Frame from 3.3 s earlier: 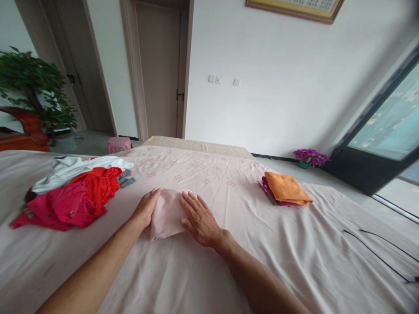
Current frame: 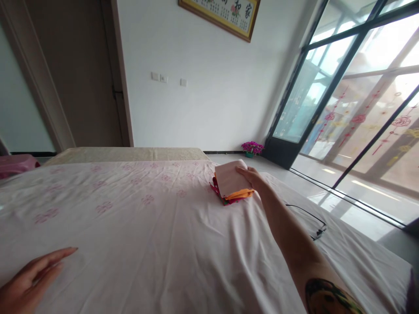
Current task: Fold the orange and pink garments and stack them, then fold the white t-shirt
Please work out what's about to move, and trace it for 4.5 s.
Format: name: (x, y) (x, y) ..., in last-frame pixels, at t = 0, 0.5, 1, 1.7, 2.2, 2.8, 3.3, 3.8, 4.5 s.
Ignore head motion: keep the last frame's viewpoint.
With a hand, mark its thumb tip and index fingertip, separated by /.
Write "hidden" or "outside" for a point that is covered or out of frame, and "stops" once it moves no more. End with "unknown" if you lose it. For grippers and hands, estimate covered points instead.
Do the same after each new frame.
white printed t-shirt: outside outside outside outside outside (49, 241) (99, 239) stops
right hand: (236, 169)/(236, 172) (226, 171)/(229, 167) (222, 177)/(222, 174) (167, 228)/(166, 214) (167, 227)/(166, 214) (177, 214)/(174, 209) (172, 219)/(171, 220) stops

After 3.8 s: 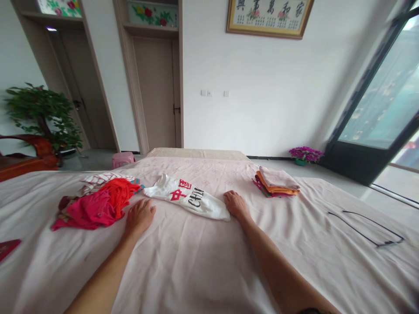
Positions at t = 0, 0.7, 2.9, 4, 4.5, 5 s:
white printed t-shirt: (187, 196) (187, 196) hidden (205, 202) (203, 205) (201, 204)
right hand: (226, 196)/(224, 197) (227, 196)/(226, 198) (242, 185)/(241, 185) (252, 208)/(245, 210) (223, 185)/(223, 190) (213, 184)/(215, 176)

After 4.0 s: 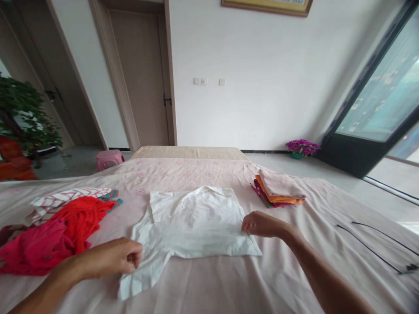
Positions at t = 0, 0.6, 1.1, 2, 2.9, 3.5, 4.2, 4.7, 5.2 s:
white printed t-shirt: (193, 225) (193, 224) (191, 221) (188, 220) (188, 220) (189, 212) (191, 207) (189, 223) (190, 222)
left hand: (131, 260)/(135, 262) (159, 212)/(158, 212) unknown
right hand: (252, 229)/(243, 231) (218, 195)/(217, 200) (206, 195)/(207, 184) (190, 215)/(194, 200) (241, 239)/(236, 233) (242, 223)/(237, 223) (239, 229)/(232, 226) (249, 238)/(239, 235) (238, 228)/(230, 224)

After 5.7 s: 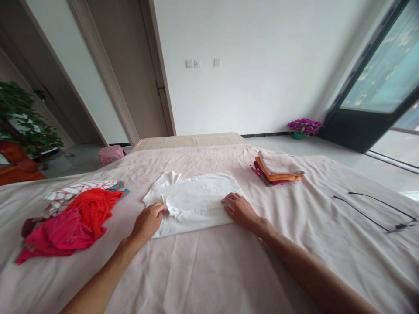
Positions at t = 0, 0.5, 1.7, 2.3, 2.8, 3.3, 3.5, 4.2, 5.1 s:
left hand: (160, 213)/(169, 210) (180, 217)/(181, 202) (183, 223)/(188, 208) (173, 219)/(172, 204) (156, 195)/(154, 189) unknown
right hand: (227, 207)/(222, 204) (227, 206)/(225, 203) (236, 201)/(239, 203) (224, 216)/(218, 201) (234, 202)/(233, 190) (234, 202)/(233, 191) (235, 202)/(233, 191) (236, 203)/(233, 192) (228, 172)/(224, 173)

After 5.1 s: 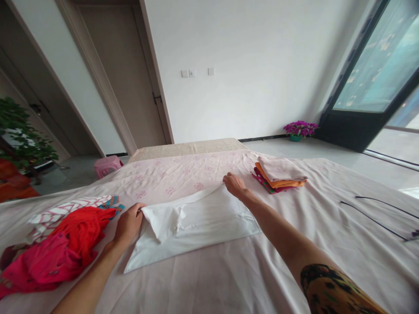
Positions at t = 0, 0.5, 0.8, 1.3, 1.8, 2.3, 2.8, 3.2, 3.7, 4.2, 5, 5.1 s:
left hand: (141, 211)/(146, 209) (144, 208)/(146, 207) (146, 212)/(145, 207) (152, 229)/(158, 227) (147, 227)/(153, 225) (153, 214)/(155, 220) (155, 215)/(156, 208) (160, 220)/(161, 211) (157, 224)/(156, 222) (169, 219)/(174, 213) (174, 218)/(177, 216) (172, 217)/(175, 215)
right hand: (227, 181)/(224, 182) (235, 192)/(231, 192) (238, 195)/(230, 192) (185, 217)/(180, 215) (182, 216)/(175, 216) (176, 228)/(168, 221) (171, 242)/(167, 240) (171, 240)/(170, 233) (173, 237)/(174, 234) (175, 236)/(175, 236) (232, 200)/(226, 198) (234, 197)/(228, 197)

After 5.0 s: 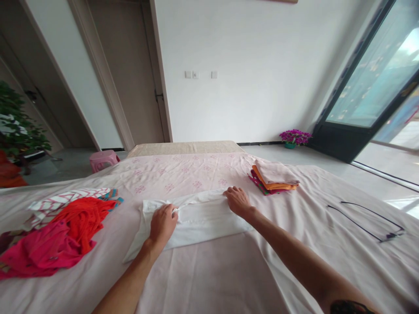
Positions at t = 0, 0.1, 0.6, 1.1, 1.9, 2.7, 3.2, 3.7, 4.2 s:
left hand: (174, 212)/(177, 211) (172, 211)/(174, 210) (173, 215)/(176, 214) (152, 205)/(151, 204) (150, 204)/(145, 200) unknown
right hand: (229, 198)/(223, 197) (231, 196)/(225, 196) (237, 201)/(229, 199) (214, 206)/(211, 197) (215, 205)/(211, 197) unknown

